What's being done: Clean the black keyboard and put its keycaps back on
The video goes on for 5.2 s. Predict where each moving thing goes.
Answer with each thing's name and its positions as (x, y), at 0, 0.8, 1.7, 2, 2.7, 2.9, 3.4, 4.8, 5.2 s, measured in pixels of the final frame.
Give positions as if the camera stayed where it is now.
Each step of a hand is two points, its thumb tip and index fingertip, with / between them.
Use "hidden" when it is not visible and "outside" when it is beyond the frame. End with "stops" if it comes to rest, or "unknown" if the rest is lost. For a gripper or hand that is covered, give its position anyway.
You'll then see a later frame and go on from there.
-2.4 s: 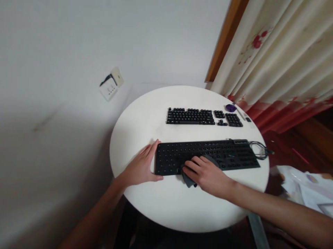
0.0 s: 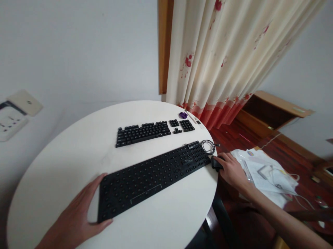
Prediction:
dark grey cleaning cloth: (217, 164) (212, 165) (212, 164) (212, 164) (199, 177) (199, 172) (183, 178) (180, 172) (180, 171)
right hand: (225, 168)/(213, 158) (219, 168)/(208, 162) (221, 167)/(208, 165) (219, 167)/(205, 163) (197, 183)/(191, 186) (199, 176)/(191, 178) (183, 181)/(176, 184) (172, 181)/(170, 183) (174, 180)/(173, 182)

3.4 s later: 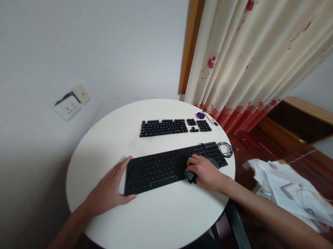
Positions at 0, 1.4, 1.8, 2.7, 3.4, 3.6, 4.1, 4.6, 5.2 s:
dark grey cleaning cloth: (198, 172) (195, 166) (196, 165) (200, 182) (208, 169) (228, 166) (232, 160) (225, 150) (198, 159)
right hand: (198, 175)/(191, 176) (187, 172)/(186, 174) (190, 172)/(189, 174) (195, 190)/(196, 192) (210, 172)/(196, 172) (234, 168)/(218, 164) (235, 163)/(221, 158) (228, 153)/(218, 147) (194, 161)/(185, 152)

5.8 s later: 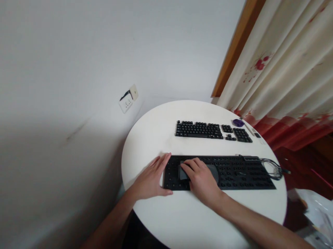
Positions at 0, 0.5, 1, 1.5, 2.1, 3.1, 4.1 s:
dark grey cleaning cloth: (198, 173) (185, 171) (186, 165) (202, 166) (266, 163) (223, 163) (191, 168)
left hand: (169, 193)/(170, 155) (169, 195)/(168, 153) (169, 192)/(168, 153) (167, 185)/(170, 153) stops
right hand: (191, 175)/(181, 167) (177, 176)/(170, 173) (186, 168)/(176, 164) (203, 167)/(198, 165) (271, 166)/(258, 162) (229, 165)/(216, 159) (195, 170)/(183, 166)

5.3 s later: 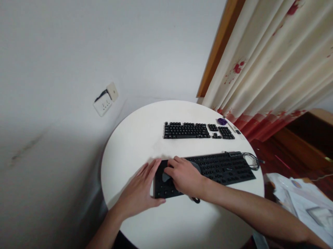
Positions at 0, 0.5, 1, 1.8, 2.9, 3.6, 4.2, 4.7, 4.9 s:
dark grey cleaning cloth: (179, 173) (242, 162) (204, 174) (214, 179) (230, 172) (247, 175) (247, 176) (232, 186) (239, 192)
right hand: (173, 176)/(168, 175) (246, 166)/(232, 162) (199, 178)/(191, 177) (216, 181)/(202, 176) (235, 176)/(223, 173) (252, 180)/(237, 170) (255, 185)/(237, 173) (234, 192)/(219, 180) (237, 195)/(228, 195)

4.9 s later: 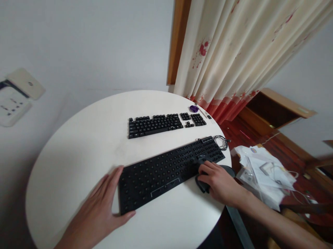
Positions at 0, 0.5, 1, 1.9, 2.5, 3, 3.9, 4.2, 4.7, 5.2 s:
dark grey cleaning cloth: (211, 179) (208, 177) (206, 181) (210, 182) (168, 200) (225, 167) (239, 160) (226, 157) (220, 150) (220, 149)
left hand: (131, 204)/(121, 168) (132, 205)/(121, 169) (131, 206)/(120, 170) (130, 212)/(118, 170) (127, 209)/(117, 170) (127, 203)/(118, 169) (125, 199)/(119, 168) stops
right hand: (209, 182)/(201, 186) (205, 182)/(201, 188) (210, 184)/(195, 186) (212, 185)/(197, 177) (160, 211)/(151, 210) (232, 172)/(219, 165) (238, 161)/(228, 158) (235, 163)/(221, 157) (228, 154)/(216, 150) (228, 154)/(216, 148)

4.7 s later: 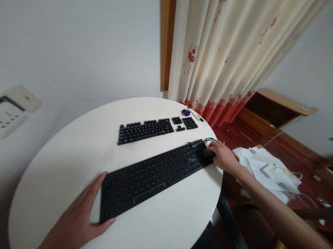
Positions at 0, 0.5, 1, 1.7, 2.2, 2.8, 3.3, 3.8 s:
dark grey cleaning cloth: (210, 153) (210, 152) (181, 159) (196, 150) (125, 198) (137, 185) (148, 196) (158, 195)
left hand: (110, 207)/(105, 175) (109, 208)/(104, 175) (110, 212)/(103, 177) (110, 218)/(102, 178) (112, 221)/(99, 179) (111, 227)/(98, 180) (111, 229)/(100, 179) (108, 223)/(99, 179)
right hand: (218, 157)/(206, 153) (218, 157)/(206, 151) (185, 162)/(170, 159) (198, 152)/(192, 150) (108, 213)/(105, 210) (137, 187)/(122, 187) (140, 208)/(131, 211) (147, 211)/(148, 210)

